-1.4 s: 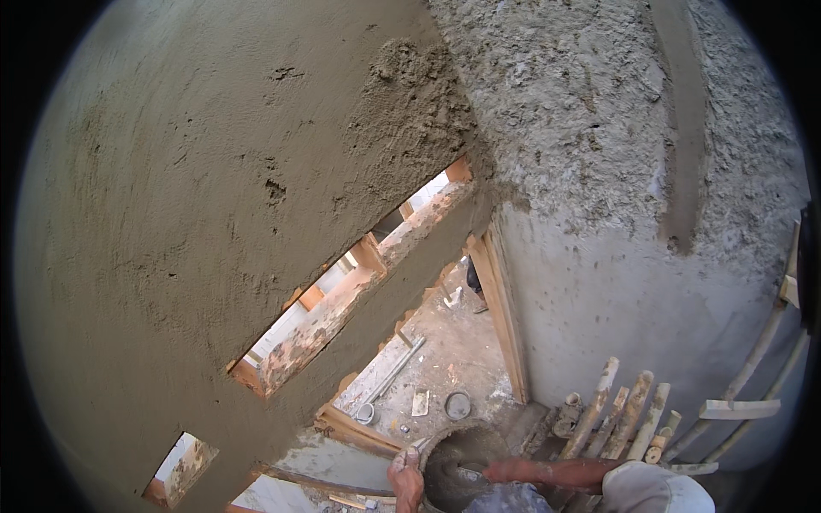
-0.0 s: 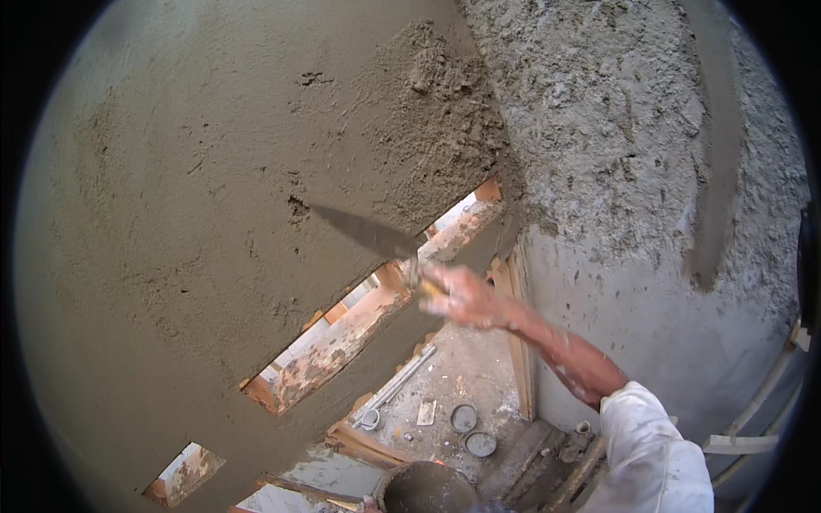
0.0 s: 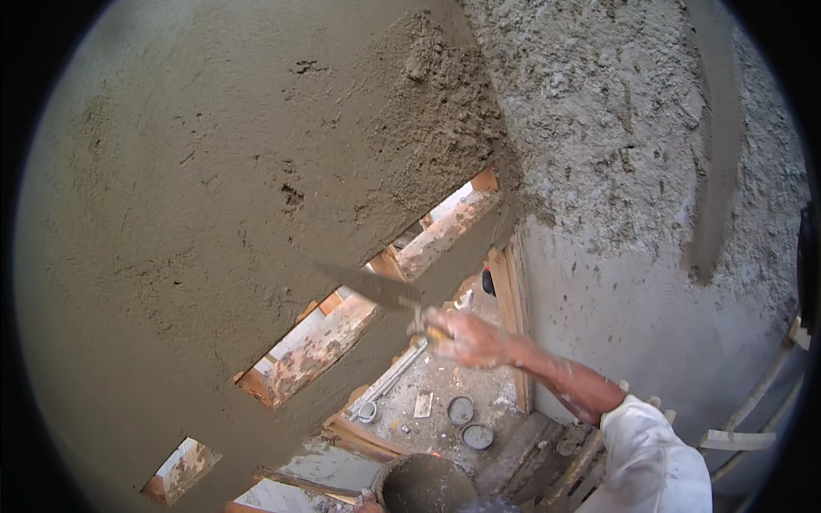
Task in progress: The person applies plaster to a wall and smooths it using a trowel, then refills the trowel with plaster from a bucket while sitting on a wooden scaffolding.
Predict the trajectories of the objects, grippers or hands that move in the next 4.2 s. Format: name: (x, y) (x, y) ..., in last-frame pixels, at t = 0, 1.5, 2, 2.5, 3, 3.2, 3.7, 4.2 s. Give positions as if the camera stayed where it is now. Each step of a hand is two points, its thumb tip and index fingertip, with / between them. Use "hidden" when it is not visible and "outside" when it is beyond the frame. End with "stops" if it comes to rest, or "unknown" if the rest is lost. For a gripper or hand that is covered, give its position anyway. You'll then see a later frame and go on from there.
pointed steel trowel with wooden handle: (395, 295) (608, 305) (430, 423) (455, 489) (471, 488) (500, 416) (621, 124) (475, 491)
mortar-coated white bucket: (426, 489) (418, 501) (434, 494) (432, 494) (446, 482) (437, 485) (433, 488) (452, 493)
left hand: (374, 488)/(375, 492) (364, 495)/(374, 494) (375, 488)/(384, 488) (401, 476)/(409, 475) (388, 474)/(395, 471) (375, 480)/(385, 476) (371, 486)/(381, 483) (400, 477)/(409, 482)
right hand: (432, 349)/(413, 325) (547, 347)/(565, 315) (446, 466)/(445, 446) (474, 503)/(474, 498) (488, 498)/(481, 505) (519, 449)/(503, 441) (564, 139)/(591, 135) (498, 506)/(500, 502)

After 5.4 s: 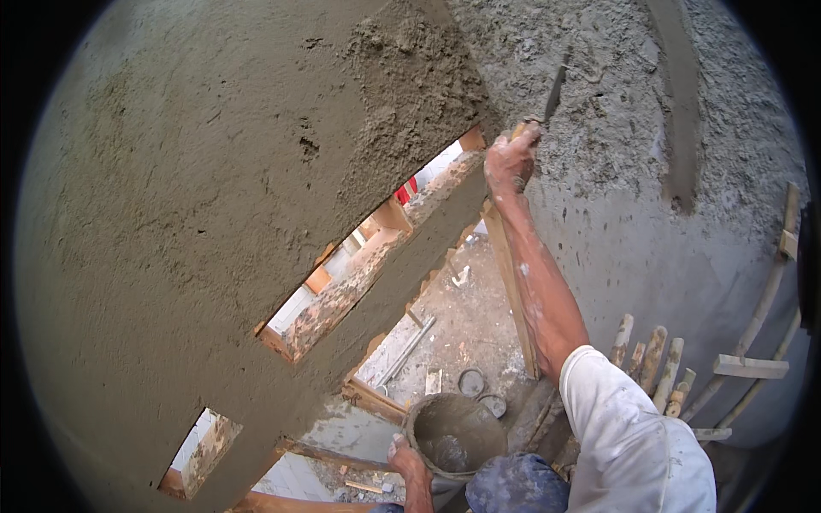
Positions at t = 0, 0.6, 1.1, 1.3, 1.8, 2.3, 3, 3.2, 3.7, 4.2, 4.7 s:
pointed steel trowel with wooden handle: (549, 109) (482, 414) (478, 457) (473, 425) (565, 142) (485, 417) (488, 450) (463, 442) (497, 173) (414, 385) (469, 416)
mortar-coated white bucket: (455, 437) (465, 441) (472, 428) (455, 424) (446, 441) (457, 436) (482, 423) (450, 428) (443, 445) (442, 437) (447, 434)
left hand: (397, 435)/(405, 431) (425, 421)/(429, 420) (418, 424)/(425, 424) (396, 432)/(405, 425) (391, 442)/(397, 437) (396, 434)/(408, 437) (427, 419)/(433, 417) (394, 434)/(404, 432) (384, 448)/(390, 445) (381, 442)/(387, 442) (406, 424)/(409, 419)
right hand: (509, 134)/(531, 127) (503, 439)/(502, 434) (499, 455)/(500, 456) (498, 432)/(491, 442) (487, 167)/(507, 148) (508, 434)/(506, 422) (512, 450)/(508, 449) (489, 450)/(480, 455) (428, 236)/(448, 200) (440, 420)/(434, 399) (493, 433)/(490, 425)

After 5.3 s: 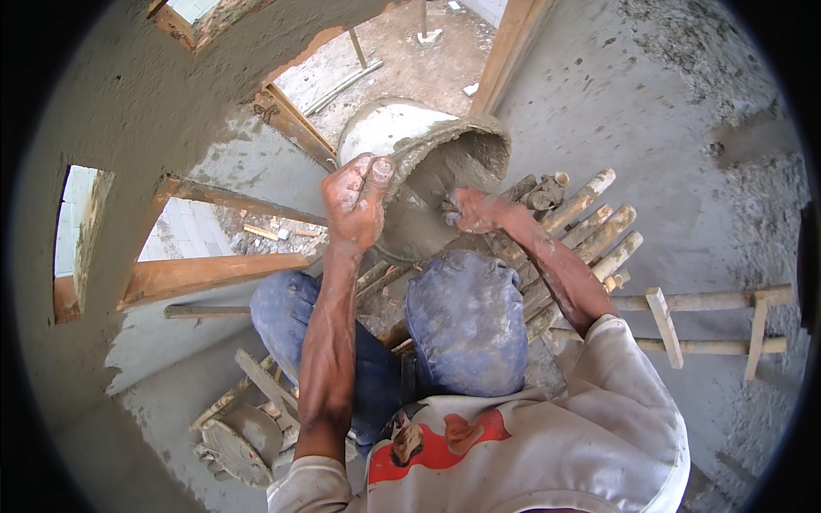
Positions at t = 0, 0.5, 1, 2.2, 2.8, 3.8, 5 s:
pointed steel trowel with wooden handle: (439, 203) (432, 183) hidden (449, 206) (451, 209) (692, 41) (415, 189)
mortar-coated white bucket: (426, 180) (417, 170) (379, 192) (393, 180) (447, 189) (397, 190) (415, 166)
left hand: (382, 160)/(382, 170) (343, 163)/(350, 164) (315, 184)/(322, 186) (354, 142)/(353, 140) (396, 144)/(397, 155) (340, 183)/(340, 184) (333, 149)/(333, 141)

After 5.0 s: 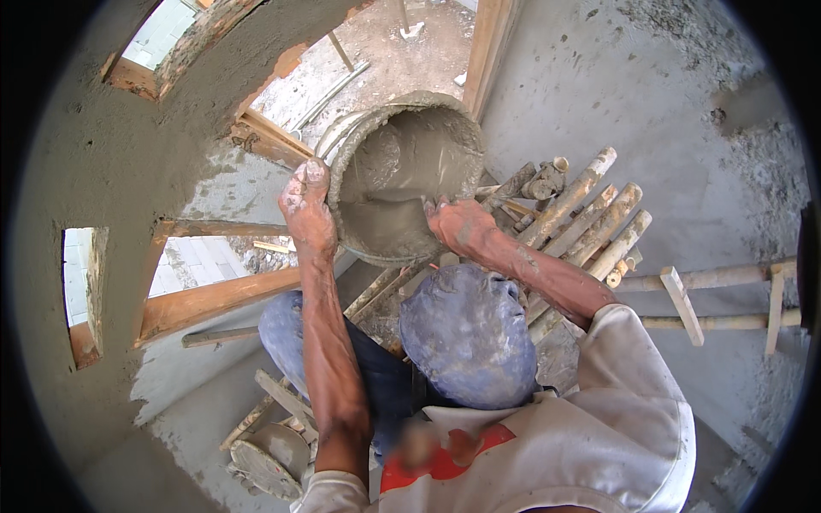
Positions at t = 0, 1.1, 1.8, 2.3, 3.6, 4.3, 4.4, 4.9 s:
pointed steel trowel with wooden handle: (410, 196) (404, 210) hidden (467, 176) hidden (620, 189) (609, 186) (596, 183)
mortar-coated white bucket: (404, 177) (424, 176) (378, 220) (406, 213) (410, 113) stops
long wooden plastering float: (287, 401) (287, 401) (287, 401) (287, 401) (287, 401) (291, 401) (282, 382) (321, 191)
left hand: (317, 170)/(318, 160) (338, 164)/(349, 160) (336, 210)/(346, 213) (358, 209)/(358, 223) (257, 343)/(249, 344) (325, 430)/(308, 435) (321, 419)/(304, 421) (338, 202)/(337, 178)
right hand: (439, 220)/(438, 211) (427, 235)/(423, 238) unknown

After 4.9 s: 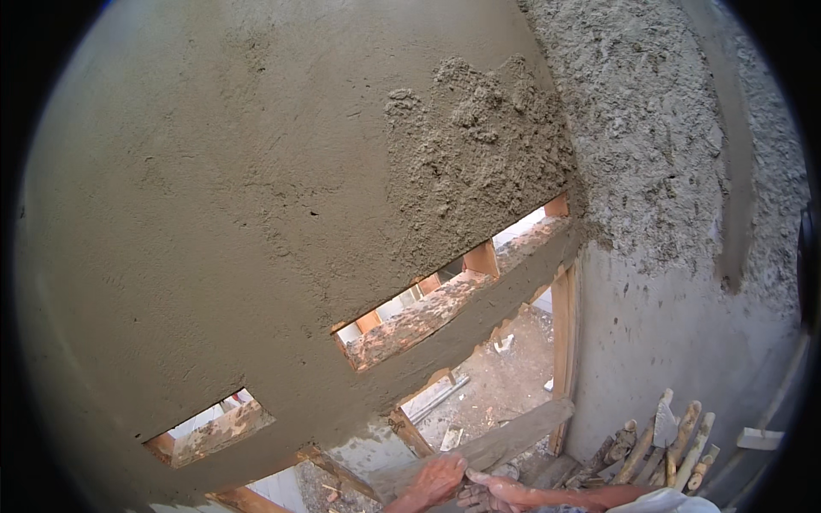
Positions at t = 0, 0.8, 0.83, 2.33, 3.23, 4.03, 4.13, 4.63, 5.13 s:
long wooden plastering float: (472, 455) (408, 194) (395, 186) (448, 147) (469, 129) (504, 135) (505, 127) (506, 126) (538, 120)
left hand: (462, 476)/(464, 461) (241, 415)/(235, 416) (237, 419)/(234, 419) (250, 417)/(254, 419) (238, 409)/(236, 413) (417, 310)/(408, 309) (421, 319)/(406, 316) (425, 312)/(403, 311) (431, 311)/(410, 313)
right hand: (478, 469)/(467, 477) (426, 289)/(443, 256) (413, 282)/(428, 248) (446, 149)/(470, 149) (473, 126)/(493, 128) (503, 144)/(520, 149) (507, 120)/(523, 124) (492, 170)/(510, 166) (539, 120)/(554, 120)

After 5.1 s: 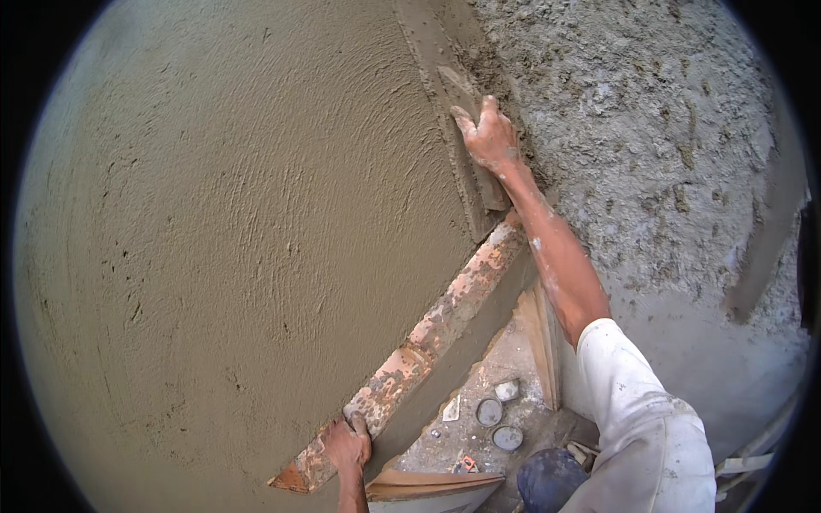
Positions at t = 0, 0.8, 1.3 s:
long wooden plastering float: (455, 109) (438, 135) (464, 138)
right hand: (455, 117)/(481, 109) (450, 156)/(475, 134) (478, 158)/(501, 145)

